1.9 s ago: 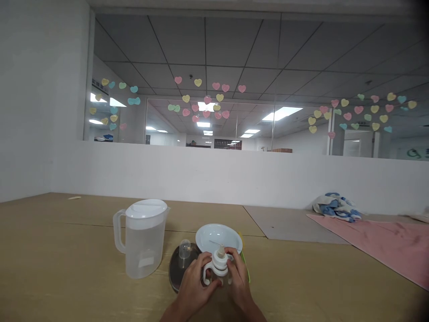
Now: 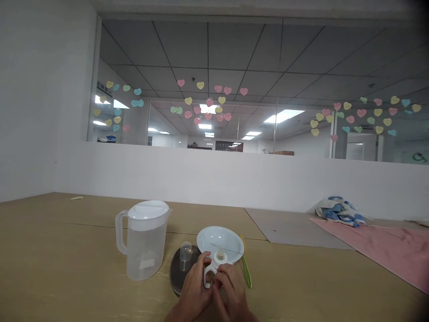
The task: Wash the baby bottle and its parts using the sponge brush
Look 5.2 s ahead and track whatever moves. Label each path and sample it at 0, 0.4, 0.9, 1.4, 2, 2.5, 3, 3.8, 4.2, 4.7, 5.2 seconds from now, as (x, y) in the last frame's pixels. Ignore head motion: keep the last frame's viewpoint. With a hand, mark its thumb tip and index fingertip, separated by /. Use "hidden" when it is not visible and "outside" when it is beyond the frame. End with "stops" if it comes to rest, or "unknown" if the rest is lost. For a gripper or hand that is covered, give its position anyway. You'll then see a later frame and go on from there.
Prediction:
left hand: (214, 280)/(212, 256) (217, 278)/(214, 260) (219, 279)/(215, 258) (220, 278)/(216, 257) (218, 279)/(215, 257) (223, 290)/(218, 259) (222, 287)/(222, 265) (220, 281)/(216, 260) (217, 281)/(213, 259) (215, 279)/(214, 258) (200, 260)/(200, 246)
right hand: (217, 290)/(211, 282) (225, 273)/(229, 258) (225, 267)/(229, 253) (222, 265)/(223, 251) (222, 267)/(226, 248) (222, 271)/(220, 255) (223, 271)/(222, 256) (220, 266)/(225, 251) (216, 268)/(223, 253) stops

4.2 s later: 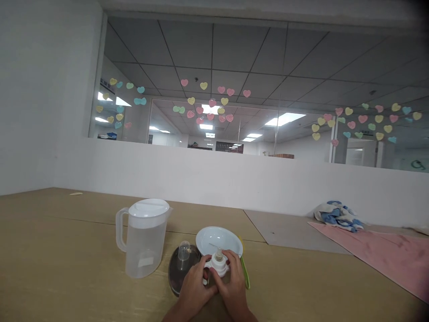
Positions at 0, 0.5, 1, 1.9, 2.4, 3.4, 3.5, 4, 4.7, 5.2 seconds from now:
clear baby bottle with white handles: (215, 276) (216, 277) (216, 275) (215, 274) (215, 286) (215, 279) stops
white bottle collar ring: (219, 260) (219, 261) (221, 260) (220, 260) (211, 273) (217, 265) (216, 265) (217, 264) (218, 262) (220, 262)
clear silicone bottle nipple: (219, 254) (220, 254) (221, 253) (221, 253) (209, 264) (217, 256) (217, 256) (217, 255) (218, 255) (221, 255)
clear dome bottle cap: (184, 251) (184, 251) (184, 251) (189, 254) (203, 258) (217, 252) (216, 252) (217, 253) stops
left hand: (215, 281)/(212, 260) (213, 280)/(213, 258) (200, 260)/(200, 246) (191, 253)/(189, 250) (200, 269)/(197, 261) (213, 280)/(211, 250) (213, 279)/(209, 248) (214, 278)/(212, 252) (214, 275)/(212, 252) (212, 274)/(211, 251)
right hand: (215, 268)/(222, 253) (214, 269)/(224, 250) (215, 267)/(222, 251) (215, 269)/(222, 252) (205, 282)/(211, 257) (213, 271)/(223, 249) (213, 271)/(221, 249) (213, 269)/(222, 252) (214, 267)/(222, 251) (213, 265)/(223, 250)

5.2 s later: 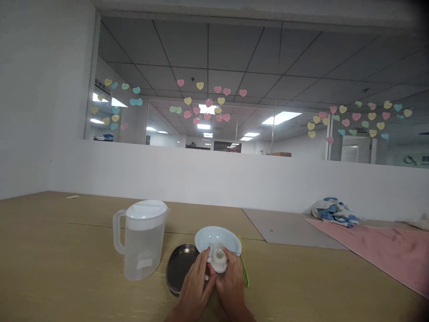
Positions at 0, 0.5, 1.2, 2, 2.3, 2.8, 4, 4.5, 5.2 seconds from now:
clear dome bottle cap: (219, 252) (222, 251) (225, 254) (237, 249) (253, 246) (233, 250) (214, 243) stops
left hand: (212, 274)/(210, 251) (215, 279)/(213, 256) (221, 288)/(218, 264) (222, 284)/(218, 260) (220, 285)/(218, 259) (219, 284)/(216, 259) (217, 283)/(216, 259) (220, 291)/(217, 261) (219, 291)/(216, 262)
right hand: (212, 265)/(222, 249) (219, 263)/(227, 246) (224, 259)/(227, 250) (235, 257)/(241, 245) (248, 249)/(257, 242) (236, 254)/(237, 240) (228, 255)/(223, 249) (221, 265)/(220, 259) (223, 263)/(220, 258)

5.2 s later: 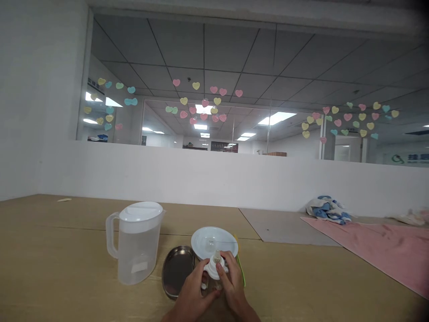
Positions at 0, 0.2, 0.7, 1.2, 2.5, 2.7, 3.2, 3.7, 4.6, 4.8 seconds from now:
white bottle collar ring: (217, 264) (217, 263) (216, 262) (217, 265) (245, 242) (241, 246) (239, 248) (233, 250) (228, 254) (226, 256)
clear silicone bottle nipple: (217, 257) (217, 256) (217, 257) (218, 256) (254, 246) (249, 249) (245, 251) (236, 253) stops
right hand: (219, 263)/(216, 258) (211, 268)/(216, 260) (213, 267)/(213, 261) (213, 267)/(216, 251) (245, 243)/(243, 240) (243, 245)/(242, 241) (237, 248)/(242, 244) (229, 250)/(235, 244) (229, 253)/(229, 248) (227, 252)/(226, 253)

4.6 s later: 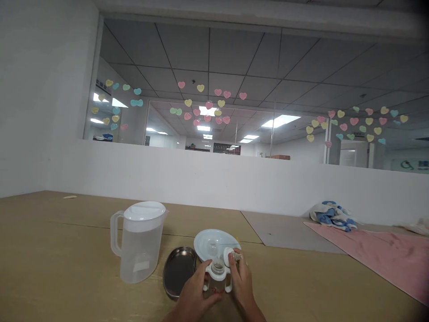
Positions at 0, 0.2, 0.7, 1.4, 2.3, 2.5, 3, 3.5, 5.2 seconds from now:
white bottle collar ring: (229, 257) (228, 259) (231, 255) (225, 258) (235, 249) (229, 254) (233, 253) (230, 257) (217, 299)
clear silicone bottle nipple: (236, 257) (235, 257) (238, 255) (234, 255) (243, 251) (235, 250) (237, 255) (233, 258) hidden
left hand: (217, 298)/(214, 263) (217, 297)/(214, 263) (215, 296)/(212, 263) (217, 297)/(214, 264) (217, 297)/(213, 263) (217, 296)/(213, 263) (216, 295)/(213, 263) (210, 281)/(206, 259) (220, 295)/(222, 282)
right hand: (230, 256)/(230, 251) (228, 255)/(228, 256) (231, 253)/(233, 251) (231, 252)/(226, 253) (237, 250)/(240, 246) (228, 252)/(228, 252) (231, 251)/(232, 244) (229, 257)/(230, 254) unknown

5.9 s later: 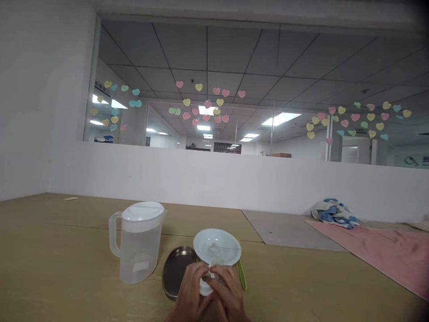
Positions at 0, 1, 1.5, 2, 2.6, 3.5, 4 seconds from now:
white bottle collar ring: (206, 284) (207, 263) (208, 255) stops
translucent plastic pitcher with white lid: (140, 242) (140, 242) (140, 242) (141, 241) (140, 242) (159, 237) (168, 235)
left hand: (212, 293)/(208, 270) (213, 285)/(213, 263) (213, 283)/(212, 262) (160, 246)/(132, 243) (204, 276)/(207, 262) unknown
right hand: (218, 291)/(206, 281) (231, 254)/(227, 250) (234, 259)/(235, 244) (232, 255)/(230, 251) (224, 265)/(221, 263) (243, 271)/(242, 263) (241, 270)/(241, 264)

